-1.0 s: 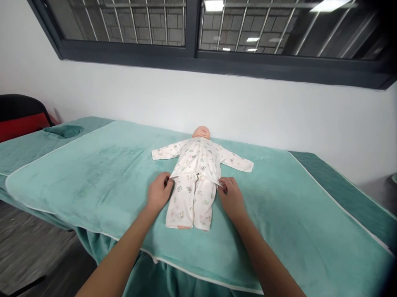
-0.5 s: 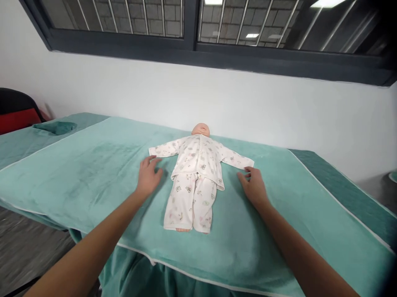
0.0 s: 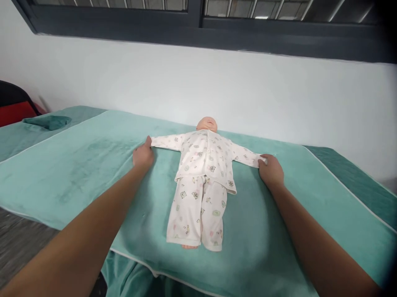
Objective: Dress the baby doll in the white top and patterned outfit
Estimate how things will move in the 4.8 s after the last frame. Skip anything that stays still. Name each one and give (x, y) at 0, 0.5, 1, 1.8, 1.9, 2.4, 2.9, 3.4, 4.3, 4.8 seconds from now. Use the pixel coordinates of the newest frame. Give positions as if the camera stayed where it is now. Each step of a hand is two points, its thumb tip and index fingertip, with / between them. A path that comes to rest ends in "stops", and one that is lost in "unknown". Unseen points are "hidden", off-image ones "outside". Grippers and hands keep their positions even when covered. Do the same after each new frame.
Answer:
white patterned baby pants: (197, 213) (197, 213) (197, 213) (200, 206) (200, 207) (204, 209) (203, 210) (203, 205) (202, 205) (199, 206)
left hand: (149, 148)/(148, 137) (154, 155)/(158, 141) (161, 178)/(163, 165) (160, 182)/(163, 170) stops
right hand: (261, 160)/(260, 156) (254, 160)/(254, 155) (238, 209)/(238, 193) (210, 234)/(220, 223) (218, 236)/(221, 217) (238, 253)/(238, 237) (219, 274)/(220, 254) (184, 247)/(190, 255) (212, 248)/(208, 236) (206, 200)/(204, 184)

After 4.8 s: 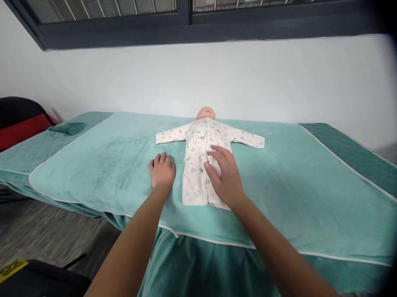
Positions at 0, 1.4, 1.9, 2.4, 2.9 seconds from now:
crumpled white garment with green print: outside outside outside (81, 278) (128, 246)
left hand: (170, 163)/(172, 157) (167, 168)/(170, 162) (127, 248)/(120, 230) unknown
right hand: (209, 165)/(206, 154) (235, 203)/(234, 180) (236, 195)/(233, 180) (260, 255)/(250, 235) outside/(207, 252)

